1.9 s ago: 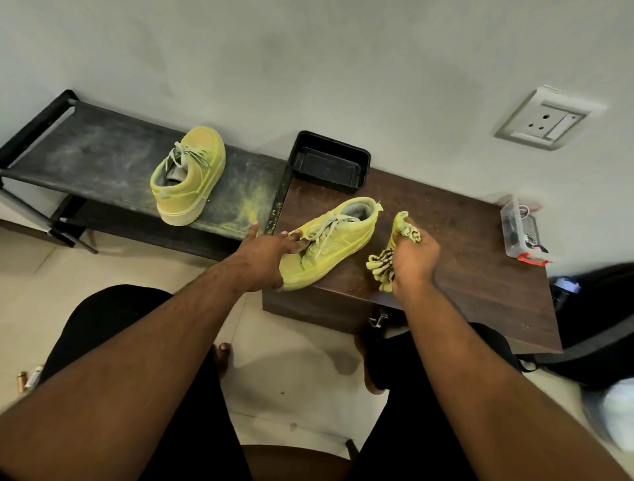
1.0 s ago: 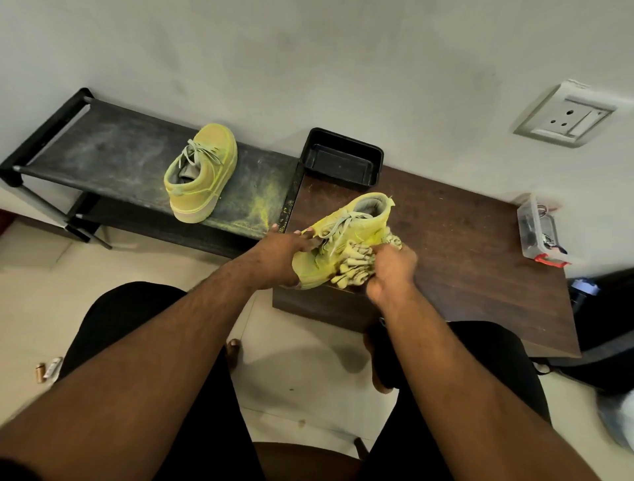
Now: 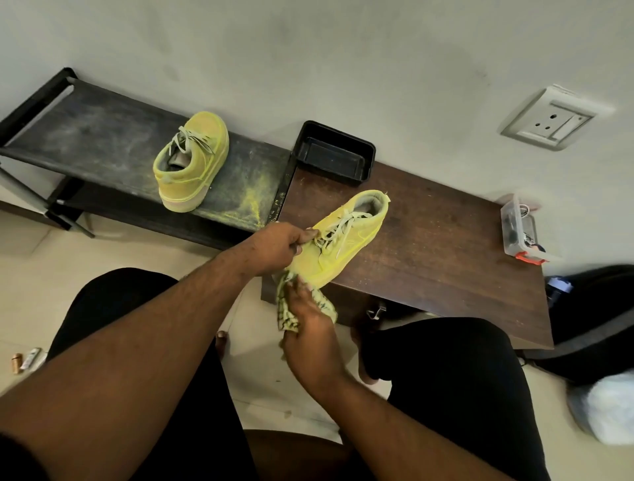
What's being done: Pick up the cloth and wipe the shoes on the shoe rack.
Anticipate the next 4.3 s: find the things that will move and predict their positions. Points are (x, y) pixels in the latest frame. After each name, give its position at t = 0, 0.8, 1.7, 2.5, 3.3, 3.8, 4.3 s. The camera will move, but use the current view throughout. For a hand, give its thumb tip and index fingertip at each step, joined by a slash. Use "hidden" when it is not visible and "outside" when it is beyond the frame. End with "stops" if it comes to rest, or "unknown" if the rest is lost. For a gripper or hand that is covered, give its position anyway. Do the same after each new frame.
yellow sneaker: (339, 238) (335, 241) (329, 223) (333, 222) (344, 240) (342, 247) (341, 242)
yellow checked cloth: (297, 305) (281, 301) (344, 331) (352, 307) (352, 268) (382, 252) (379, 286)
left hand: (298, 247)/(314, 230) (299, 245)/(315, 229) (315, 251)/(317, 228) (336, 253)/(320, 223) (323, 276)/(333, 232) (318, 265)/(325, 221) (311, 245)/(316, 209)
right hand: (300, 330)/(287, 280) (264, 332)/(248, 311) (363, 315)/(340, 297) (359, 287)/(355, 274) (360, 275)/(354, 241) (396, 243)/(394, 214) (389, 273)/(377, 267)

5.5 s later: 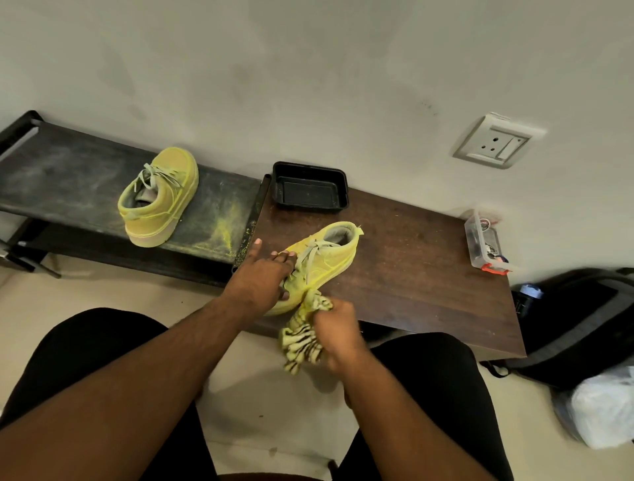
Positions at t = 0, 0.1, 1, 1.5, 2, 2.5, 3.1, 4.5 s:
yellow sneaker: (315, 263) (315, 263) (307, 278) (297, 277) (272, 268) stops
yellow checked cloth: (302, 332) (336, 305) (386, 286) (388, 277) (336, 279) (339, 279) (346, 275) (340, 291)
left hand: (288, 289)/(296, 246) (287, 289)/(295, 246) (255, 280)/(283, 242) (323, 276)/(329, 264) (296, 261)/(300, 249) (295, 269)/(301, 255) (300, 271)/(302, 264) (307, 274)/(303, 265)
right hand: (311, 314)/(299, 308) (341, 297)/(338, 284) (377, 281)/(387, 273) (383, 269)/(397, 263) (333, 282)/(333, 266) (334, 280)/(334, 266) (352, 275)/(345, 263) (349, 308)/(337, 303)

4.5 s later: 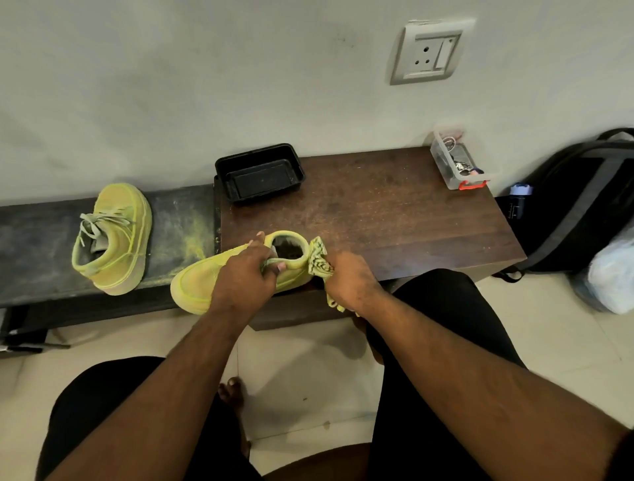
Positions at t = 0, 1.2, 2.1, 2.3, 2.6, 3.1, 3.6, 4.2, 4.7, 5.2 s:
yellow sneaker: (246, 271) (239, 270) (234, 273) (235, 273) (232, 276) (235, 276) (233, 274) (238, 282) (236, 276) (244, 274)
yellow checked cloth: (321, 266) (321, 259) (313, 267) (290, 312) (328, 219) (299, 271) (253, 295) (302, 316) (343, 238) (353, 223)
left hand: (281, 263)/(276, 255) (287, 261)/(277, 258) (276, 262)/(278, 251) (275, 264)/(278, 252) (265, 294)/(225, 241) (255, 309)/(224, 252) (223, 319)/(229, 253) (200, 301)/(232, 251) (256, 248)/(258, 219) (307, 239)/(303, 231)
right hand: (335, 280)/(322, 279) (333, 266)/(319, 262) (317, 286)/(311, 260) (297, 309)/(282, 301) (337, 254)/(326, 208) (302, 314)/(275, 276) (285, 315)/(274, 320) (329, 324)/(310, 328) (364, 239)/(342, 224) (363, 223)/(348, 214)

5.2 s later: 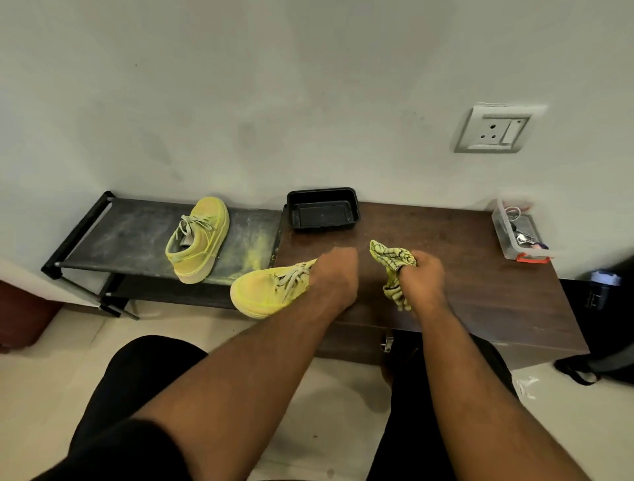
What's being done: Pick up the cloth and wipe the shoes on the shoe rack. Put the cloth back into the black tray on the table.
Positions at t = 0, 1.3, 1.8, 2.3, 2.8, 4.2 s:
yellow sneaker: (285, 287) (139, 223) (164, 239) (154, 245) stops
yellow checked cloth: (392, 268) (231, 235) (194, 220) (242, 202) (320, 196) (324, 206)
brown wooden cabinet door: (349, 343) (349, 343) (349, 343) (349, 343) (349, 343) (322, 331)
left hand: (347, 272)/(345, 265) (103, 244)/(113, 242) (128, 254)/(138, 254) (161, 222)/(166, 215) (293, 213)/(283, 218) (359, 360)/(362, 337)
right hand: (402, 270)/(390, 258) (235, 235)/(214, 223) (196, 226)/(186, 208) (243, 208)/(234, 189) (324, 205)/(316, 189) (402, 358)/(400, 345)

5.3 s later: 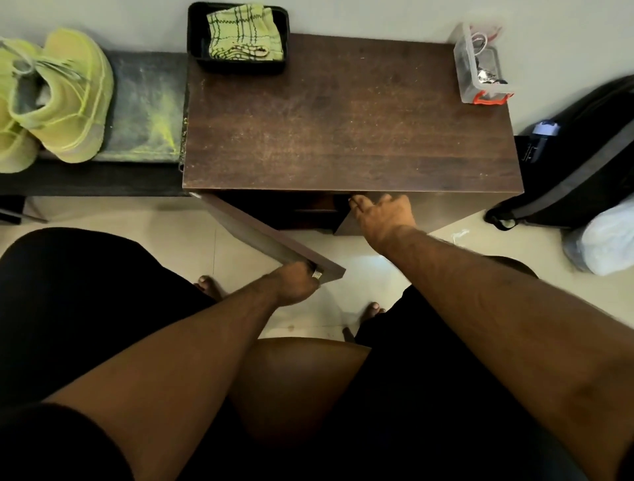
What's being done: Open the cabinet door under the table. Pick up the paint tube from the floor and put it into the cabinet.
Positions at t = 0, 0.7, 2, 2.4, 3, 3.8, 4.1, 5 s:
brown wooden cabinet door: (269, 238) (254, 257) (201, 257) (203, 257) (204, 246) stops
brown wooden cabinet door: (436, 210) (425, 232) hidden hidden (495, 252) stops
left hand: (316, 283)/(318, 277) (280, 307)/(283, 309) (239, 290)/(234, 252) (239, 292)/(234, 253) (246, 264)/(241, 219) outside (67, 383)/(63, 378) (100, 360)/(98, 365)
right hand: (376, 225)/(353, 187) (370, 254)/(362, 241) unknown

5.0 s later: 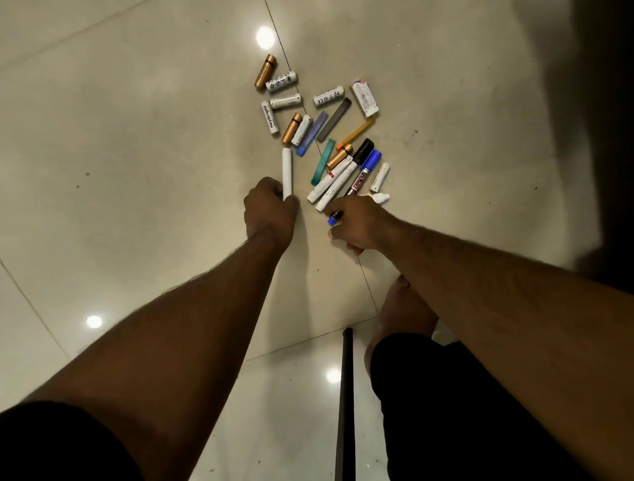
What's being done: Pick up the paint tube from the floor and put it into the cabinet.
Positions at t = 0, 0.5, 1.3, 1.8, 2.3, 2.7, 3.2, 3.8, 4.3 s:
white marker with blue cap: (287, 181) (332, 194) outside outside outside outside outside hidden hidden
dark marker with blue cap: (357, 184) (446, 169) hidden outside outside outside outside hidden hidden
left hand: (292, 192)/(283, 188) (335, 221)/(339, 218) unknown
right hand: (329, 233)/(328, 211) (440, 196)/(435, 202) outside outside outside outside outside unknown

